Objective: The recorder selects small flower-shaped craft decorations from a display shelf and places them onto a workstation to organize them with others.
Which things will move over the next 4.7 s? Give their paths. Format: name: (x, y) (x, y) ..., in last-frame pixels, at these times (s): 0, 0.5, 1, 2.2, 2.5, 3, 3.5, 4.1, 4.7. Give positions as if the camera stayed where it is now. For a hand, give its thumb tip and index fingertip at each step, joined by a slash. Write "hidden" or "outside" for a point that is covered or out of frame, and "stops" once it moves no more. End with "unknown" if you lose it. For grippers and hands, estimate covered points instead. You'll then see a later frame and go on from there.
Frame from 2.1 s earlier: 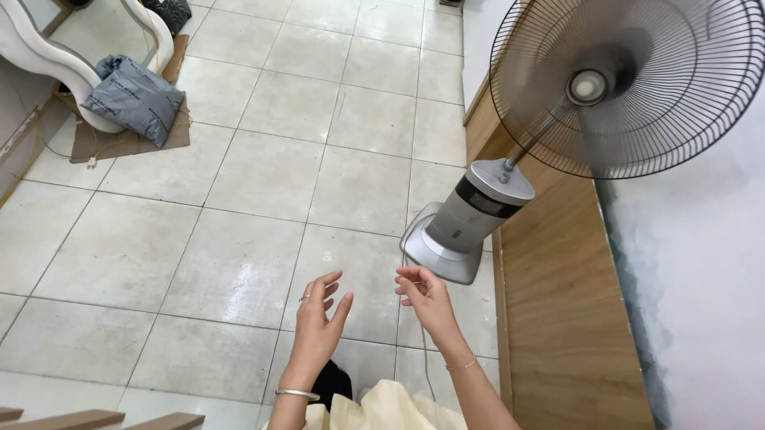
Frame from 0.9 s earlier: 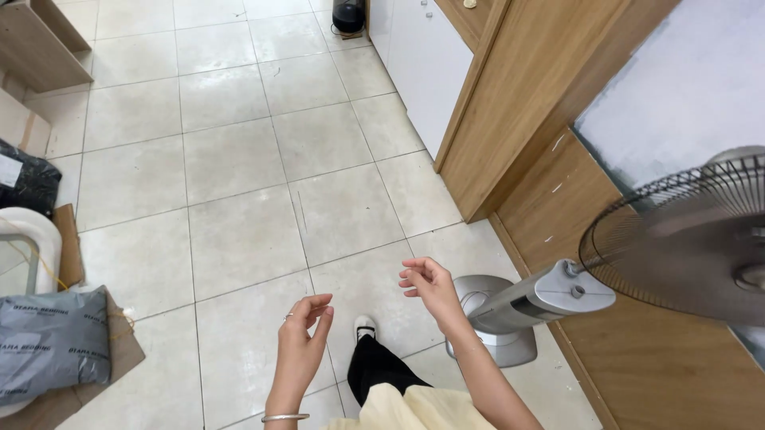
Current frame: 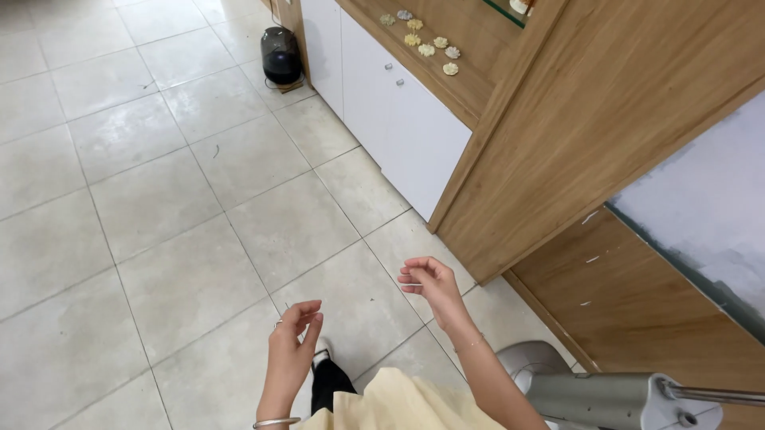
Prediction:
cream daisy-shaped decoration: (427, 50) (427, 50) (427, 50) (427, 50) (430, 54) (433, 56) (435, 51) (428, 24) (368, 100)
left hand: (320, 316)/(317, 304) (282, 191)/(284, 185) (333, 99)/(329, 87) (417, 56)/(432, 38) (418, 60)/(436, 48) (420, 61)/(439, 52) (429, 54)/(442, 48) (419, 18)/(435, 27) (353, 98)/(386, 100)
right hand: (414, 267)/(406, 265) (369, 174)/(362, 171) (403, 112)/(398, 111) (441, 57)/(439, 59) (431, 58)/(432, 60) (401, 60)/(403, 62) (400, 55)/(400, 56) (409, 46)/(413, 51) (345, 120)/(369, 117)

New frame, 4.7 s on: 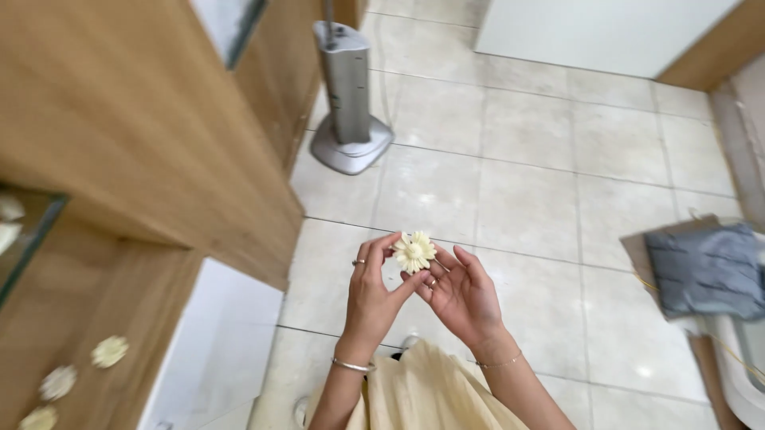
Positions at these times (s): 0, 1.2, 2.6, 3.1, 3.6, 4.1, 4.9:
cream daisy-shaped decoration: (414, 252) (551, 9) outside outside outside outside outside
left hand: (422, 275)/(398, 234) (555, 32)/(548, 3) outside outside outside outside outside
right hand: (459, 248)/(422, 243) (579, 30)/(550, 28) outside outside outside outside outside

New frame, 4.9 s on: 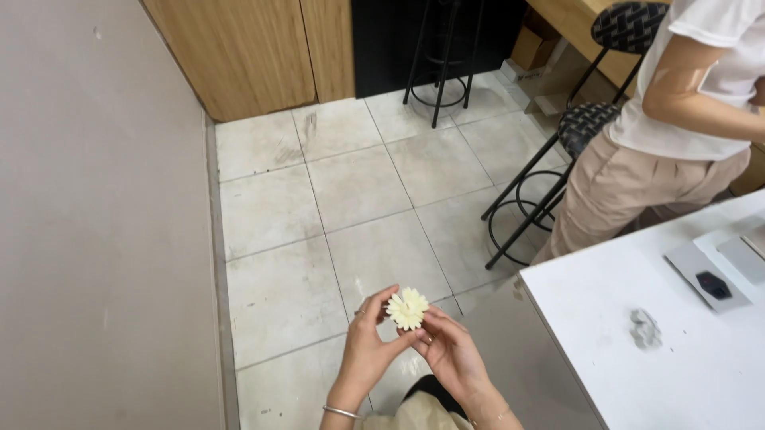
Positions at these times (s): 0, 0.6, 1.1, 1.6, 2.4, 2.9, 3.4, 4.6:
cream daisy-shaped decoration: (406, 308) (408, 135) (455, 73) (469, 4) outside outside outside (667, 19)
left hand: (420, 332)/(397, 285) (415, 168)/(398, 139) (457, 101)/(446, 83) (466, 30)/(466, 16) (540, 6)/outside (570, 1)/outside outside outside
right hand: (431, 316)/(417, 306) (422, 158)/(412, 155) (463, 105)/(455, 104) (476, 36)/(470, 38) (559, 9)/(555, 12) outside/(605, 1) (624, 7)/(623, 11) (659, 38)/(661, 42)

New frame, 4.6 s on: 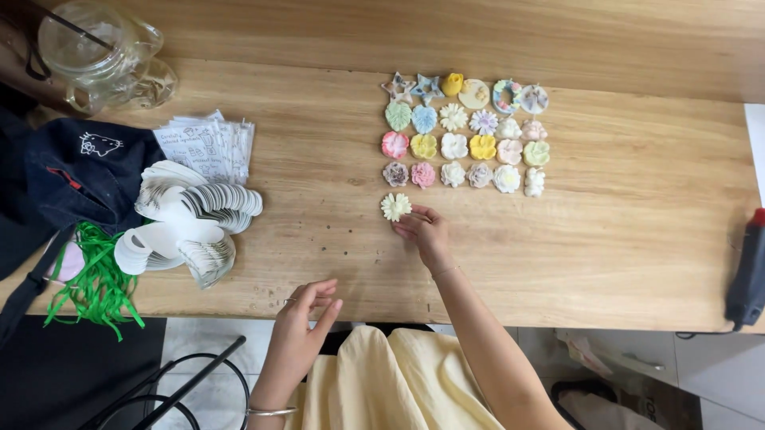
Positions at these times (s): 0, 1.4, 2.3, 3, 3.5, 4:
left hand: (339, 303)/(333, 283) (302, 361)/(289, 349) outside outside outside outside
right hand: (407, 216)/(409, 207) (342, 268)/(334, 266) outside outside outside outside

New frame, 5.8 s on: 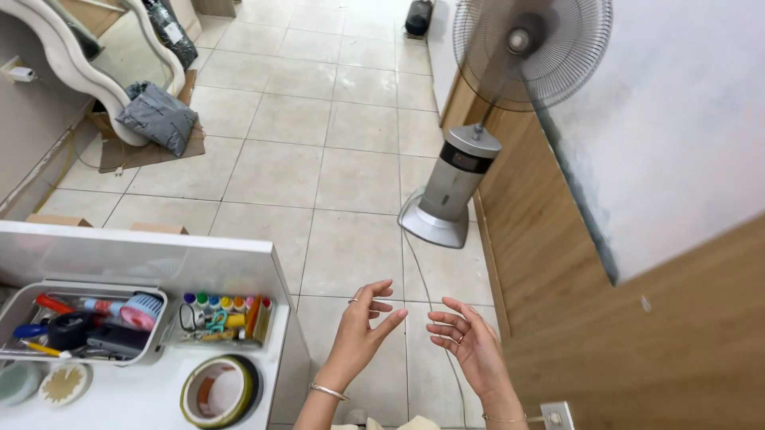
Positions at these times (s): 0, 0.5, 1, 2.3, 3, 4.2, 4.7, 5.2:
left hand: (405, 313)/(390, 283) (380, 182)/(374, 167) (360, 113)/(348, 102) (334, 7)/(335, 8) outside outside outside outside
right hand: (468, 306)/(444, 300) (417, 194)/(401, 198) (400, 102)/(388, 108) (378, 8)/(372, 11) outside outside outside outside

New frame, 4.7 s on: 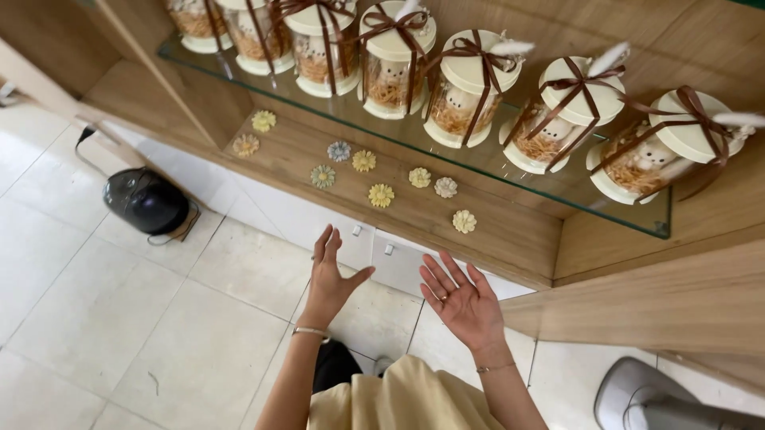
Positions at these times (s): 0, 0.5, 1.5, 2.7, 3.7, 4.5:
yellow daisy-shaped decoration: (380, 195) (380, 202) (403, 277) outside outside outside
left hand: (371, 269)/(336, 229) (376, 224)/(382, 184) (383, 305)/(430, 253) outside outside outside
right hand: (469, 267)/(442, 254) (467, 266)/(450, 244) (411, 346)/(427, 308) outside outside outside

